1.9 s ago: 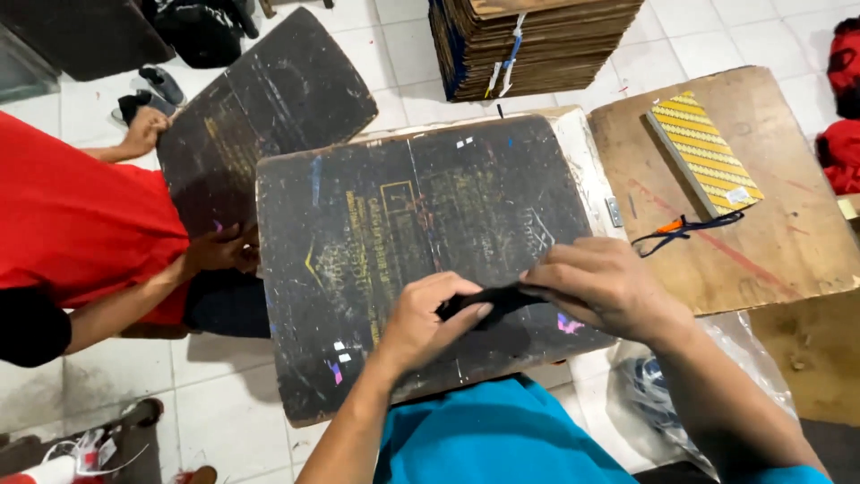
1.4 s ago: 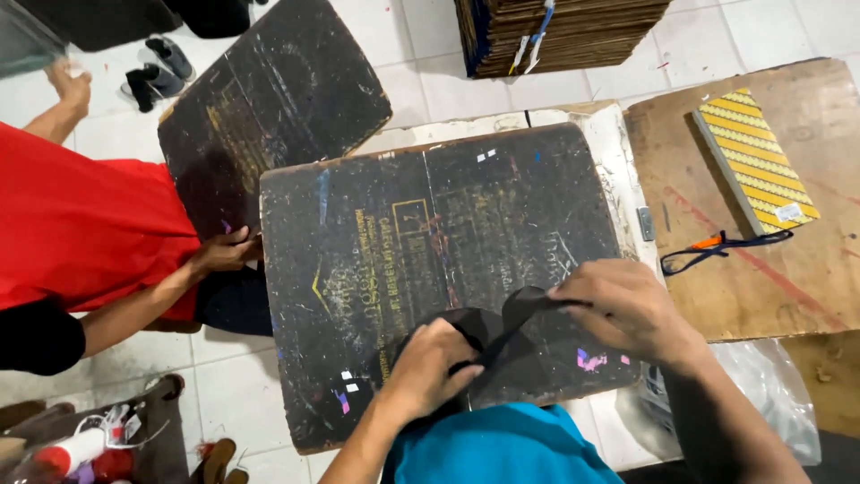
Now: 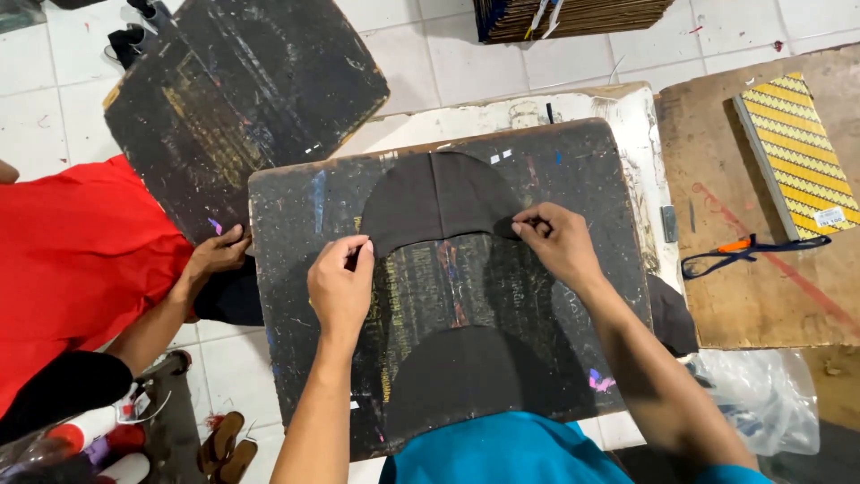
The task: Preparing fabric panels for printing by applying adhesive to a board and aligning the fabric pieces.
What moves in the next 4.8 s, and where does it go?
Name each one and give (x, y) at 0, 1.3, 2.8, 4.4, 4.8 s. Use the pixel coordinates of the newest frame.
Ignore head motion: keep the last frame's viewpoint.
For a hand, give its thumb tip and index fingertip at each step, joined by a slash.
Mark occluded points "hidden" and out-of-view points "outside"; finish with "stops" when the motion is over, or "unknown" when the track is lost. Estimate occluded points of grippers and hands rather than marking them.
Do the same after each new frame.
left hand: (364, 248)/(365, 240) (454, 264)/(446, 214) (460, 221)/(443, 164) (277, 445)/(261, 435) unknown
right hand: (520, 229)/(519, 220) (474, 283)/(470, 230) (429, 226)/(430, 169) (695, 330)/(691, 305) (720, 351)/(712, 345)

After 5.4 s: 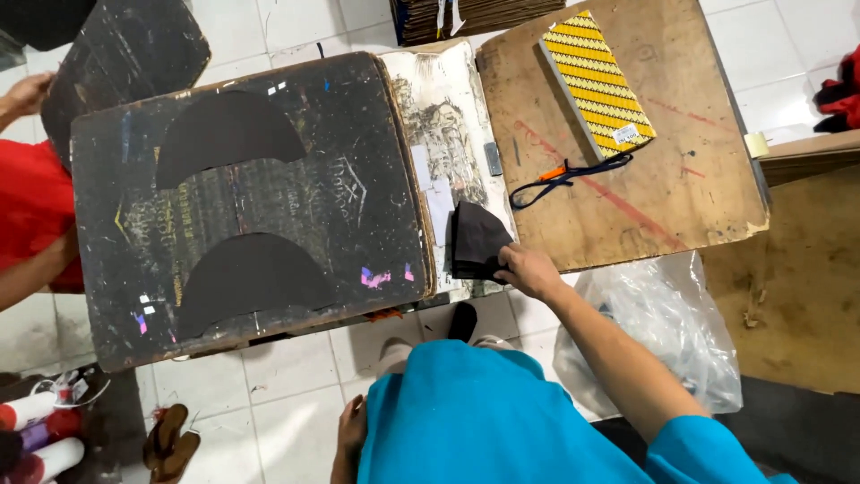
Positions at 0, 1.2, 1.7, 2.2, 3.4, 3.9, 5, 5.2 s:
black semicircular fabric panel: (480, 242) (499, 199) (462, 258) (509, 298) (415, 429) (278, 341) (259, 250) (263, 272)
left hand: (366, 396)/(362, 393) (293, 343)/(303, 328) (262, 279)/(230, 240) (236, 324)/(185, 296) (381, 461)/(375, 456) (157, 388)/(163, 388) (170, 292)/(179, 284) (172, 315)/(180, 311)
right hand: (496, 277)/(505, 265) (505, 189)/(500, 186) (491, 245)/(496, 243) (540, 300)/(543, 302) (433, 434)/(424, 435) (328, 345)/(335, 342) (309, 271)/(311, 262) (318, 288)/(322, 286)

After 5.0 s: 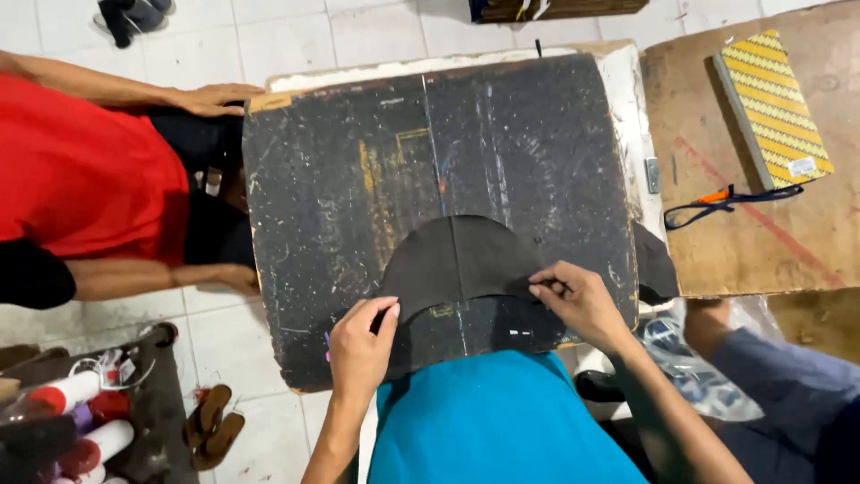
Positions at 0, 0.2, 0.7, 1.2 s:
black semicircular fabric panel: (460, 259) (457, 282) (459, 298) (459, 302)
left hand: (394, 308)/(397, 298) (392, 331)/(393, 326) (395, 349)/(393, 351) (396, 350)/(391, 356)
right hand: (536, 292)/(534, 282) (537, 309)/(537, 306) (534, 328)/(534, 325) (532, 334)/(531, 328)

